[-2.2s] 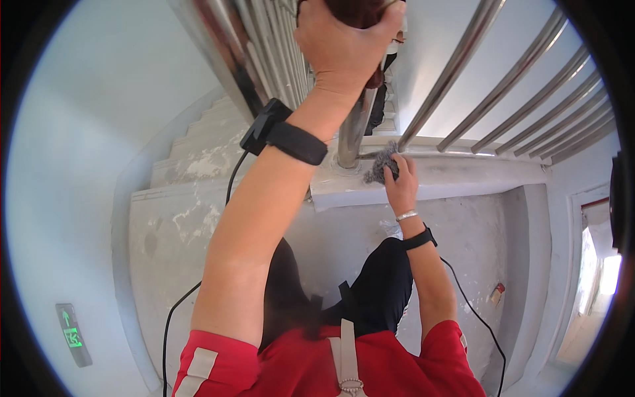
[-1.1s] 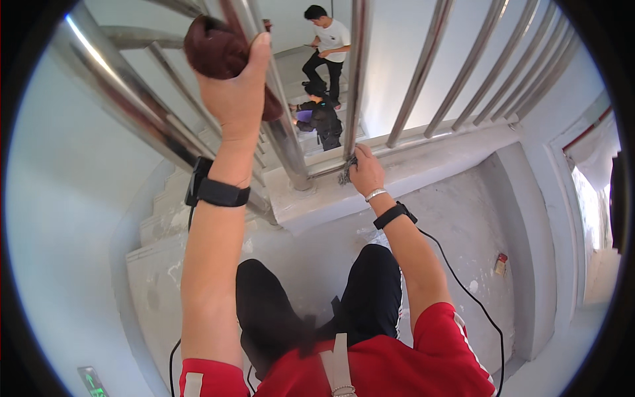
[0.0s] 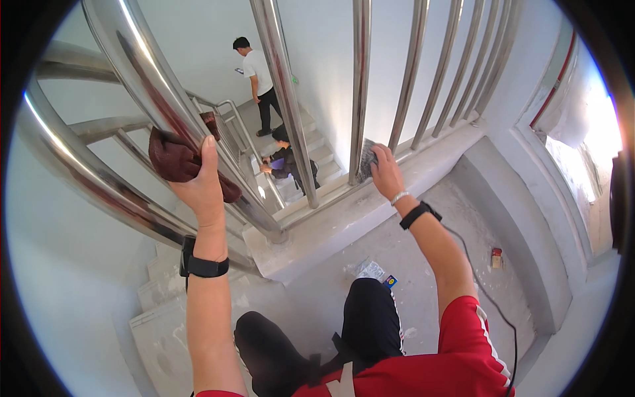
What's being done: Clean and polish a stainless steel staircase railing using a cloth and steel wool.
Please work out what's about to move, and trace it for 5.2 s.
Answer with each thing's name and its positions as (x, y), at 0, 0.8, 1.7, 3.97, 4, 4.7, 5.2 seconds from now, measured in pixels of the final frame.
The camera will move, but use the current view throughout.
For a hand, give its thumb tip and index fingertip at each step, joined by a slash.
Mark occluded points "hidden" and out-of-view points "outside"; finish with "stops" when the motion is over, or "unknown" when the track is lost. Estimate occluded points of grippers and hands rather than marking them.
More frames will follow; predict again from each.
grey steel wool scrubber: (368, 159) (362, 179) (377, 172) (292, 216) (286, 207) outside (314, 188)
left hand: (209, 138)/(176, 134) (212, 138)/(191, 136) (208, 139)/(188, 137) (220, 139)/(186, 134) (221, 138)/(188, 133) (220, 156)/(170, 145) (222, 145)/(188, 137)
right hand: (375, 163)/(375, 149) (356, 173)/(356, 175) (373, 160)/(374, 160) (298, 213)/(300, 214) (290, 208)/(292, 207) outside (305, 191)/(316, 178)

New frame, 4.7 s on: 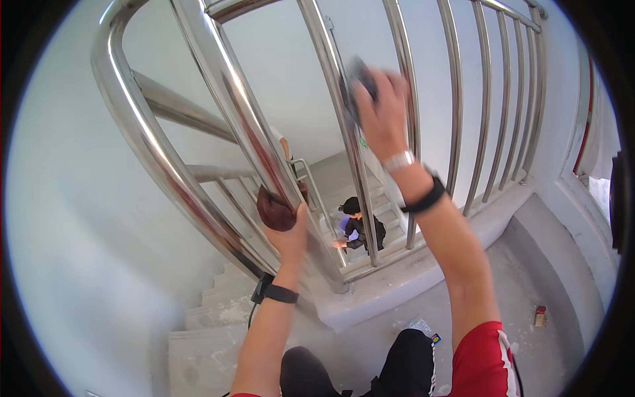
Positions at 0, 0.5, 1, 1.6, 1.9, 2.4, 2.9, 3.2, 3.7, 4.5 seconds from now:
grey steel wool scrubber: (359, 87) (373, 245) (356, 163) (373, 256) (338, 113) (368, 235) (422, 204) (391, 46) (407, 113) (387, 20)
left hand: (302, 209)/(263, 194) (304, 201)/(277, 191) (302, 202)/(270, 191) (301, 199)/(276, 190) (304, 205)/(271, 193) (302, 207)/(272, 196) (297, 207)/(266, 197) (301, 208)/(273, 199) stops
right hand: (358, 89)/(369, 73) (366, 247)/(376, 237) (341, 167)/(356, 155) (367, 255)/(368, 246) (326, 102)/(332, 98) (360, 231)/(360, 223) (421, 204)/(427, 197) (395, 27)/(389, 36) (400, 97)/(396, 101) (373, 5)/(388, 14)

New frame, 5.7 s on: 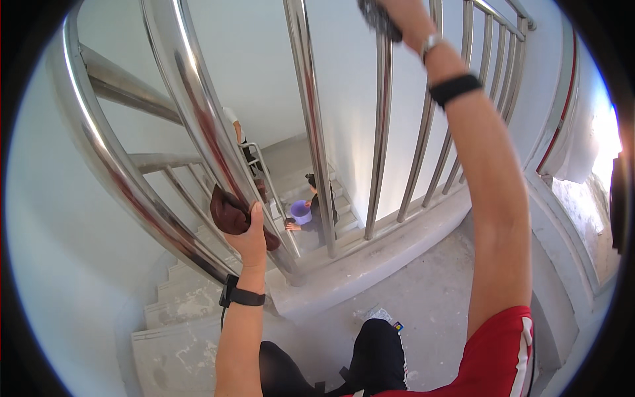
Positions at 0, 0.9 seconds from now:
grey steel wool scrubber: (378, 17) (373, 169)
right hand: outside/(370, 2) (366, 160)/(377, 158)

